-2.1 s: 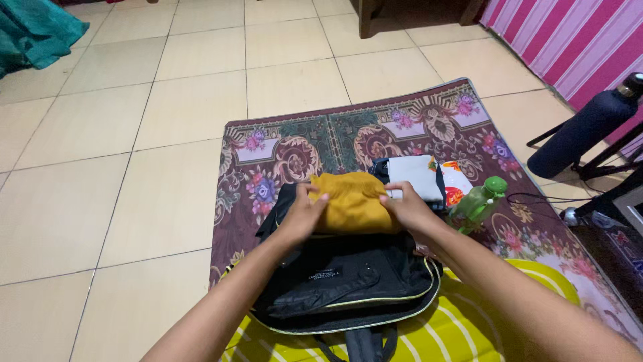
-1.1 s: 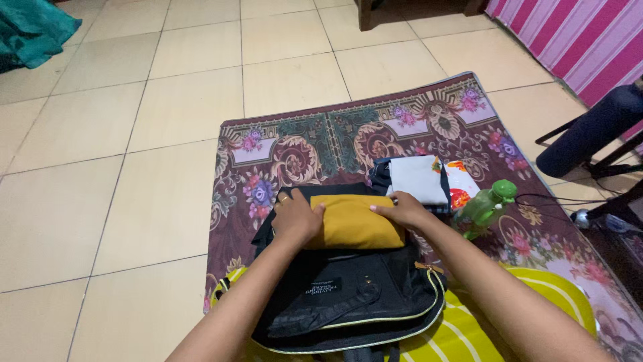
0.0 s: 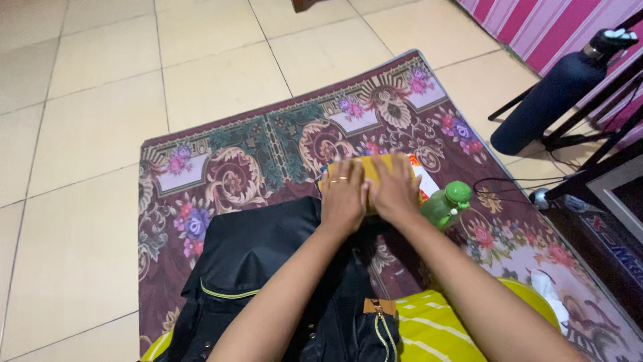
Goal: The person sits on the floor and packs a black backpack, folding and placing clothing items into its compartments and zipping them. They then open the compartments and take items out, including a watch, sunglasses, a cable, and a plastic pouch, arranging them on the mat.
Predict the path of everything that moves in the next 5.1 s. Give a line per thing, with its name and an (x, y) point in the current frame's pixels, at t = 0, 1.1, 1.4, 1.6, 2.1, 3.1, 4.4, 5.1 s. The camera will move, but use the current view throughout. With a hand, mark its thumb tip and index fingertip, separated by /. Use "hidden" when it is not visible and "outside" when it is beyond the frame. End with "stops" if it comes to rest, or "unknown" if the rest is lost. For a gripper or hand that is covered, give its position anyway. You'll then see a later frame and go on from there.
black backpack with yellow zippers: (281, 297) (282, 296) (277, 294) (274, 275) (273, 279) (308, 302) (299, 315) (299, 312)
left hand: (365, 185)/(356, 163) outside/(306, 309) (227, 334)/(237, 316) (204, 262)/(207, 259) (171, 264)/(174, 262) (227, 346)/(200, 326) outside outside
right hand: (372, 183)/(379, 155) (355, 262)/(345, 250) (330, 337)/(318, 324) outside outside outside outside outside

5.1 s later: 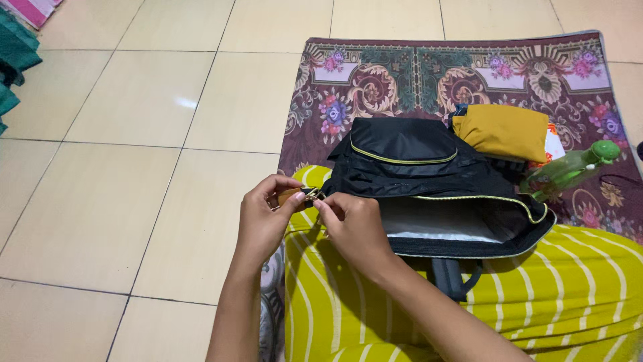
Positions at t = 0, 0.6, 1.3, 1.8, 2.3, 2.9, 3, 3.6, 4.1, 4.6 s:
black backpack with yellow zippers: (430, 188) (429, 186) (430, 185) (431, 186) (436, 181) (438, 178) (438, 178) (447, 181) stops
left hand: (302, 195)/(300, 188) (285, 192)/(284, 183) (308, 210)/(309, 198) (308, 203)/(307, 188) (321, 179)/(322, 171) (323, 153)/(322, 148) (323, 149)/(321, 145) (346, 137)/(344, 133) (348, 147)/(349, 141) (340, 136)/(340, 135)
right hand: (318, 203)/(322, 207) (319, 202)/(322, 209) (321, 207)/(321, 214) (333, 200)/(333, 212) (336, 173)/(338, 188) (341, 149)/(342, 165) (343, 147)/(344, 163) (363, 145)/(365, 161) (361, 150)/(363, 166) (374, 155)/(375, 170)

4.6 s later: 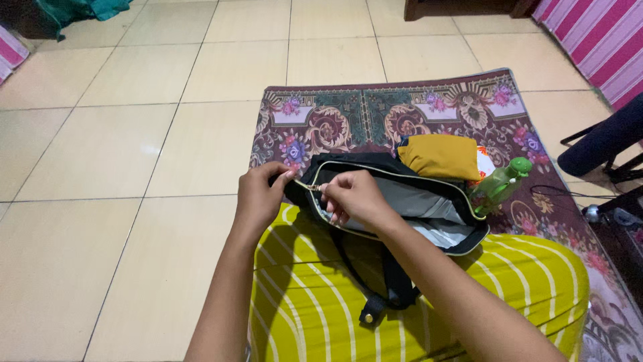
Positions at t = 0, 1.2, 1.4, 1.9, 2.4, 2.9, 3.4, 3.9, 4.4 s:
left hand: (290, 173)/(291, 171) (367, 165)/(366, 142) (313, 149)/(307, 121) (288, 176)/(273, 147) (309, 198)/(305, 184) (309, 193)/(306, 176) (314, 175)/(310, 164) (314, 176)/(311, 166) (308, 199)/(306, 189)
right hand: (324, 187)/(326, 201) (336, 188)/(330, 198) (328, 188)/(328, 202) (324, 188)/(326, 202) (321, 181)/(325, 195) (318, 168)/(324, 180) (327, 153)/(330, 164) (334, 161)/(333, 175) (319, 189)/(322, 200)

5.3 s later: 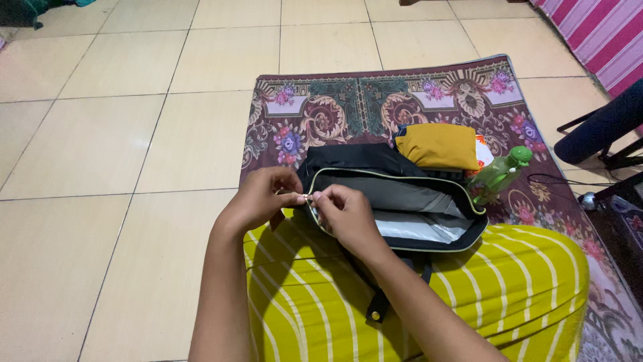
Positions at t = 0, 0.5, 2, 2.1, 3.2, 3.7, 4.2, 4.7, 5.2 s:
black backpack with yellow zippers: (387, 198) (388, 197) (386, 196) (387, 197) (388, 194) (387, 194) (377, 191) stops
left hand: (304, 200)/(297, 197) (303, 193)/(298, 193) (302, 187)/(298, 186) (302, 186)/(299, 186) (315, 192)/(312, 179) (337, 226)/(334, 160) (331, 207)/(330, 181) (324, 204)/(323, 179) (326, 205)/(330, 184)
right hand: (316, 196)/(315, 208) (324, 191)/(324, 203) (324, 185)/(329, 198) (325, 185)/(330, 197) (325, 182)/(332, 194) (327, 178)/(333, 189) (327, 183)/(337, 185) (340, 181)/(348, 193) (364, 188)/(371, 201)

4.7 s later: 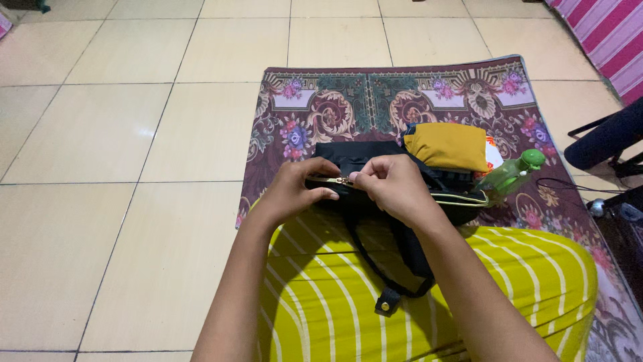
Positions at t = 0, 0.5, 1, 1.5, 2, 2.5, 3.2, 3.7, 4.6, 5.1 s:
left hand: (335, 198)/(335, 173) (338, 199)/(343, 178) (340, 199)/(344, 180) (347, 208)/(349, 182) (463, 196)/(451, 182) (498, 214)/(481, 184) (527, 177)/(522, 164) (517, 169)/(513, 165) (491, 187)/(489, 186) (492, 184)/(486, 182)
right hand: (353, 175)/(361, 188) (377, 184)/(384, 197) (395, 189)/(401, 202) (426, 192)/(429, 201) (492, 189)/(489, 190) (487, 190)/(480, 186) (529, 178)/(532, 171) (517, 184)/(507, 180) (503, 183)/(500, 189) (495, 186)/(489, 184)

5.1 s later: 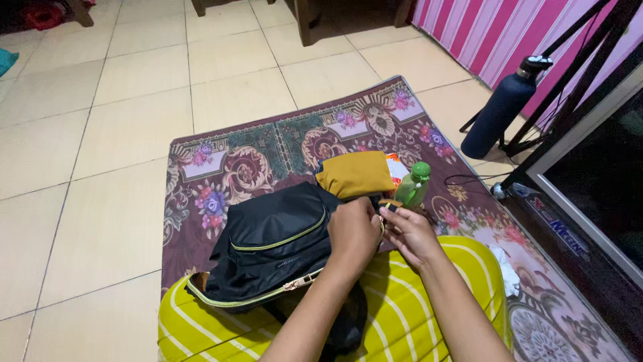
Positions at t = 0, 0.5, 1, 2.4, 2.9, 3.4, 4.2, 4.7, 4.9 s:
left hand: (375, 215)/(370, 215) (373, 222)/(367, 224) (393, 239)/(367, 220) (379, 229)/(368, 222) (385, 231)/(379, 224) (385, 223)/(375, 221) (384, 236)/(373, 240) (368, 258)/(351, 261) (365, 257)/(348, 259)
right hand: (387, 211)/(383, 210) (391, 205)/(391, 210) (394, 204)/(394, 209) (400, 208)/(396, 207) (400, 208)/(394, 205) (398, 208)/(394, 208) (386, 222)/(391, 215) (389, 220)/(397, 209) (380, 229)/(397, 211)

